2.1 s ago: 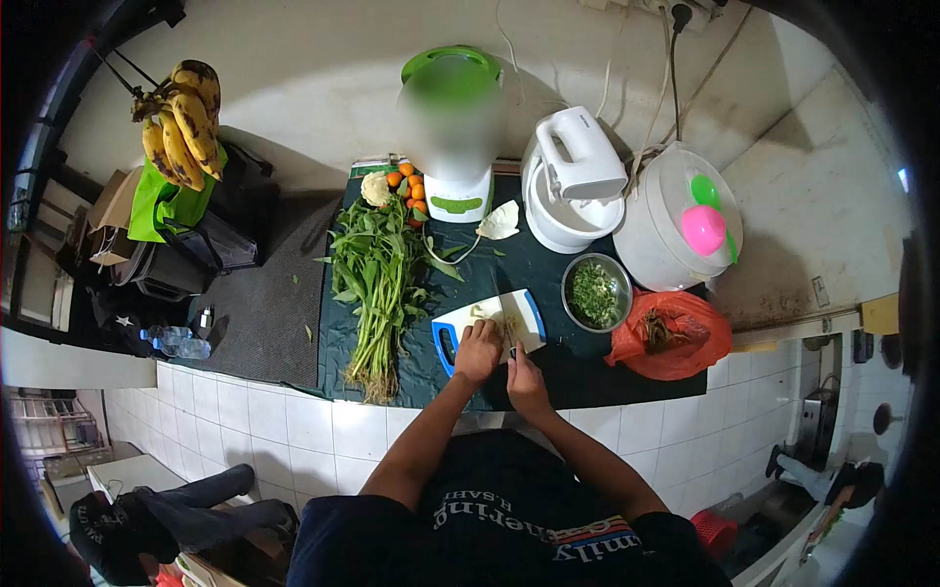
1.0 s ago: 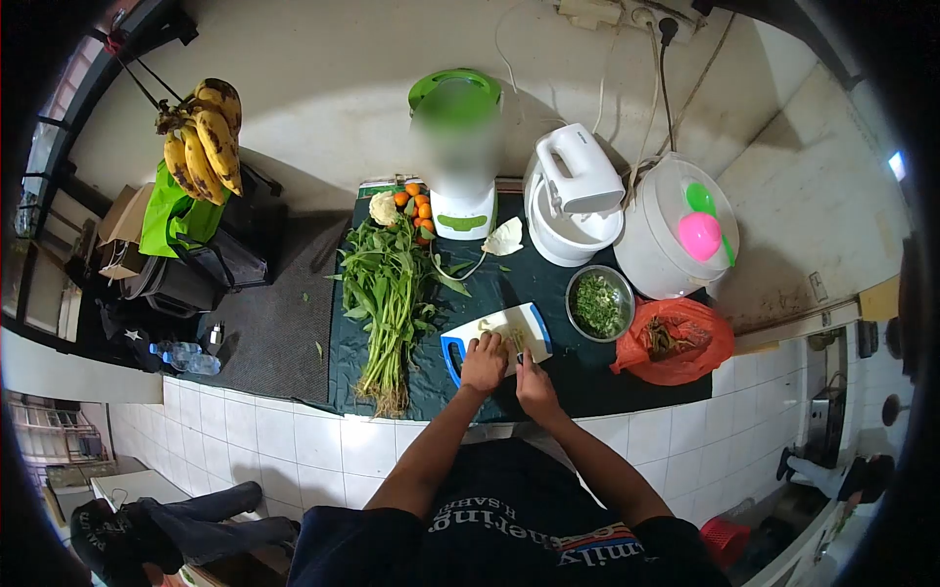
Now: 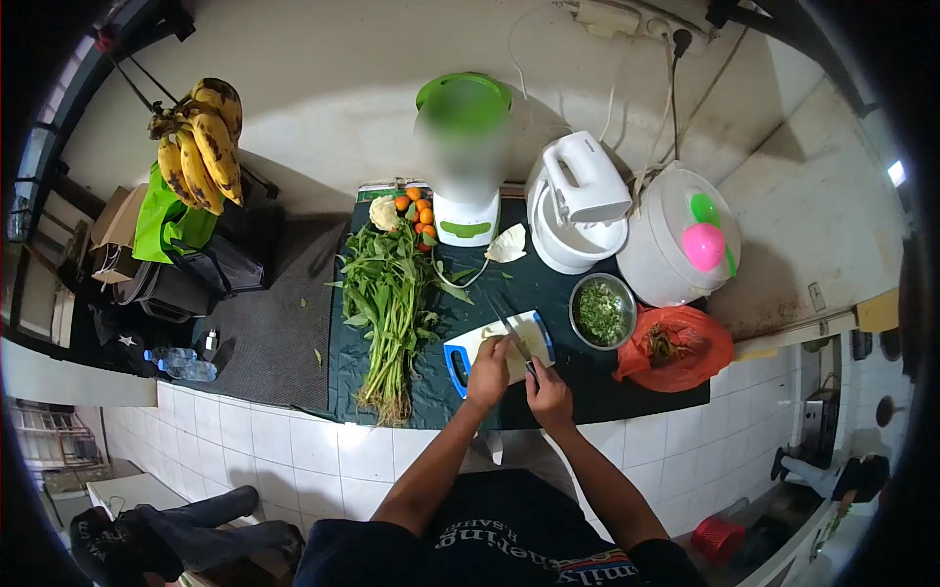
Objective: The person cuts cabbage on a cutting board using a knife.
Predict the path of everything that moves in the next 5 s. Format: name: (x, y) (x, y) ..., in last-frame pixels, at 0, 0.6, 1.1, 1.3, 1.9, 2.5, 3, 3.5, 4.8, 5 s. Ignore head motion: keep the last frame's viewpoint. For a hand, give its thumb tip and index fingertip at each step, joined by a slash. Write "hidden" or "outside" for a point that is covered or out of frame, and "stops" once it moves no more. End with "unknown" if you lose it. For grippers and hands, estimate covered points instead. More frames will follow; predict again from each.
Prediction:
left hand: (505, 357)/(510, 337) (499, 338)/(505, 326) (480, 342)/(480, 330) (491, 339)/(490, 329) (496, 335)/(494, 332) (506, 348)/(505, 345) (508, 351)/(506, 346) (505, 345)/(502, 340) stops
right hand: (530, 374)/(535, 357) (538, 388)/(541, 372) (549, 376)/(553, 362) (546, 385)/(550, 369) (548, 378)/(551, 364) (549, 366)/(552, 354) (544, 376)/(546, 364) (541, 377)/(544, 366) stops

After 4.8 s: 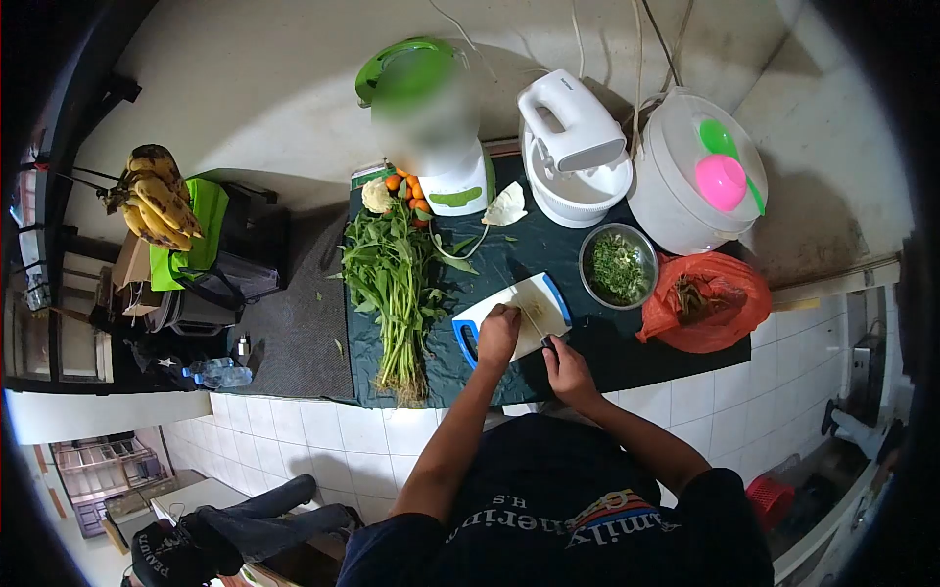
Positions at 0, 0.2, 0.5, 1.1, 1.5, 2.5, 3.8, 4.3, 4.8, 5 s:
kitchen knife: (532, 318) (530, 317) (526, 316) (517, 301) (522, 314) (521, 314) (515, 289) (514, 299) stops
right hand: (548, 352)/(552, 338) (545, 352)/(550, 336) (540, 354)/(546, 337) (529, 338)/(536, 323) (531, 352)/(540, 332) (529, 354)/(538, 333) (525, 327)/(532, 311) (523, 344)/(534, 324) (527, 351)/(534, 329) (525, 342)/(532, 325)

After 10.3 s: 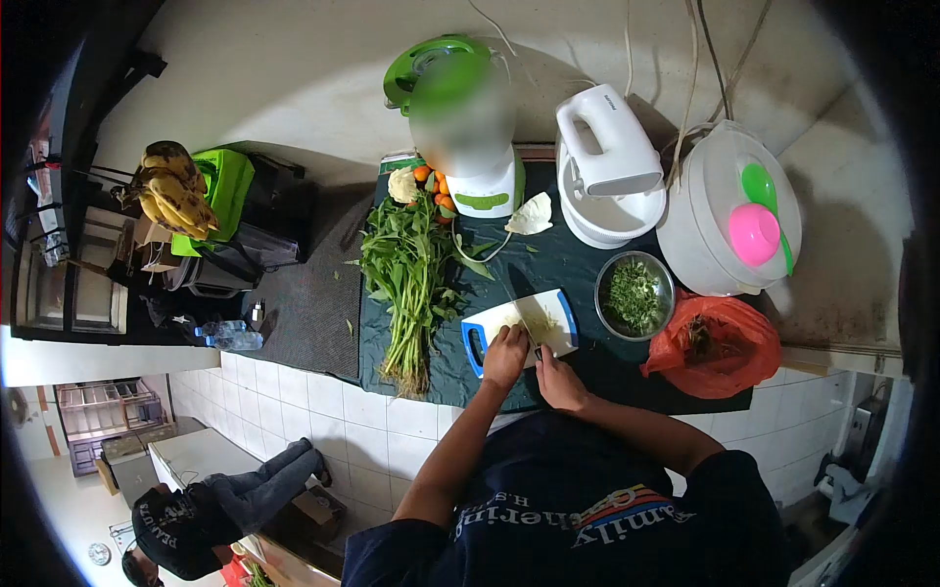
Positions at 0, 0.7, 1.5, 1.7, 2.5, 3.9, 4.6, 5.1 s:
kitchen knife: (523, 321) (526, 320) (520, 319) (521, 319) (532, 322) (543, 325) (643, 308) (645, 302)
white and blue cutting board: (519, 330) (519, 330) (519, 330) (519, 330) (519, 330) (531, 317) (586, 311) (581, 314)
pale green vegetable stalk pieces: (523, 324) (524, 332) (521, 333) (522, 332) (553, 319) (553, 319) (651, 298) hidden
left hand: (524, 345)/(523, 338) (522, 356)/(521, 343) (524, 354)/(521, 346) (526, 352)/(523, 346) (516, 338)/(513, 335) (474, 327)/(489, 327) (545, 303)/(555, 309) (535, 309)/(545, 313)
right hand: (538, 365)/(543, 347) (543, 361)/(548, 345) (541, 366)/(546, 346) (541, 362)/(548, 343) (551, 368)/(557, 347) (574, 375)/(576, 349) (641, 369)/(650, 347) (654, 355)/(664, 333)

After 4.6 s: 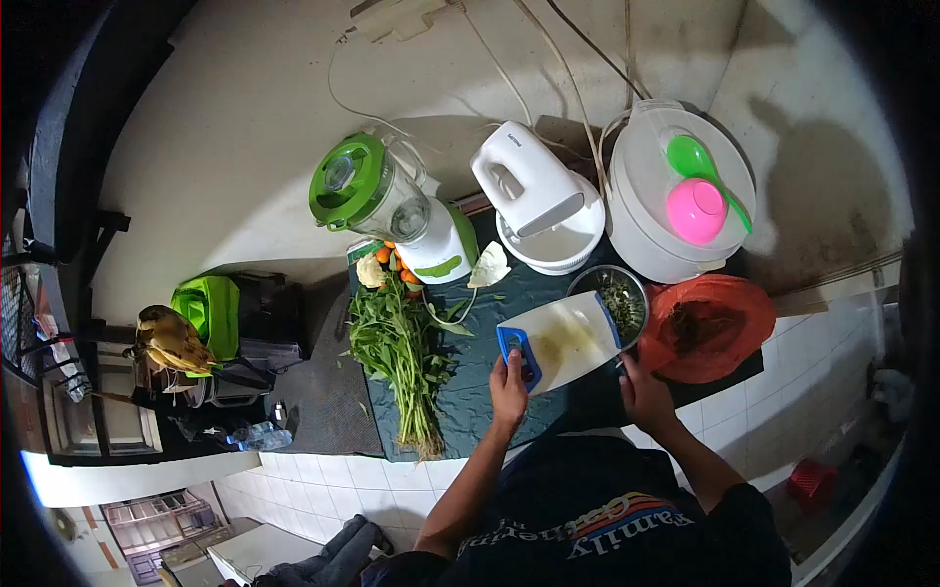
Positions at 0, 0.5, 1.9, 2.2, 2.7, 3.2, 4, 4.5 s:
kitchen knife: (609, 323) (613, 315) (597, 325) (590, 337) (561, 364) (583, 350) (594, 374) (564, 373)
white and blue cutting board: (558, 342) (556, 345) (551, 369) (531, 381) (513, 373) stops
pale cabbage leaf: (489, 266) (489, 266) (489, 266) (489, 266) (489, 266) (489, 266) (490, 267) (514, 346)
left hand: (512, 350)/(525, 351) (506, 358)/(519, 357) (493, 381)/(508, 378) (472, 396)/(487, 399) (465, 383)/(470, 390) (466, 377)/(457, 387) (500, 285)/(495, 268) (514, 363)/(480, 342)
right hand: (624, 381)/(628, 357) (636, 362)/(641, 338) (629, 379)/(631, 353) (627, 391)/(629, 365) (608, 401)/(602, 377) (620, 396)/(622, 371) (632, 415)/(633, 388) (581, 392)/(579, 370)

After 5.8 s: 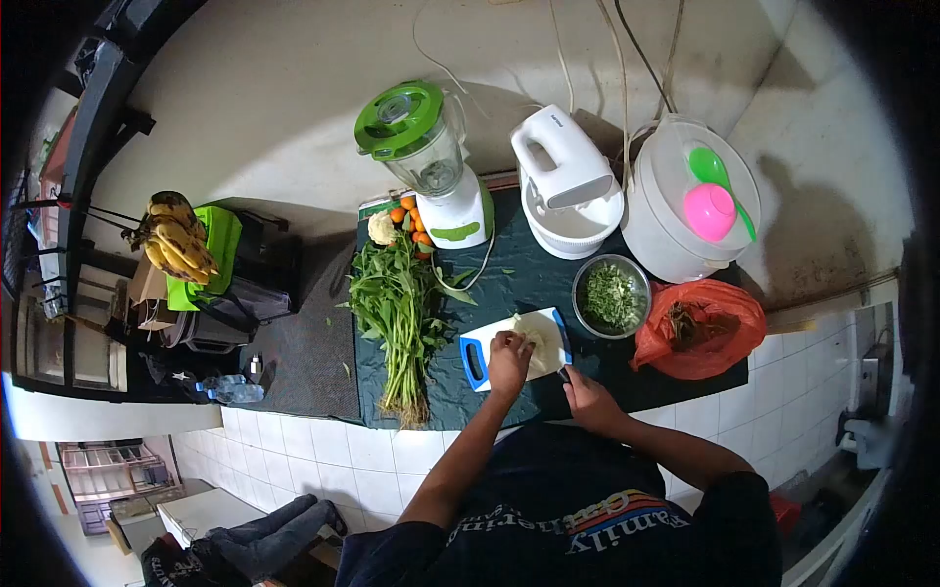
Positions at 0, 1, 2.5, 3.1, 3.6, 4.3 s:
kitchen knife: (552, 357) (549, 355) (542, 348) stops

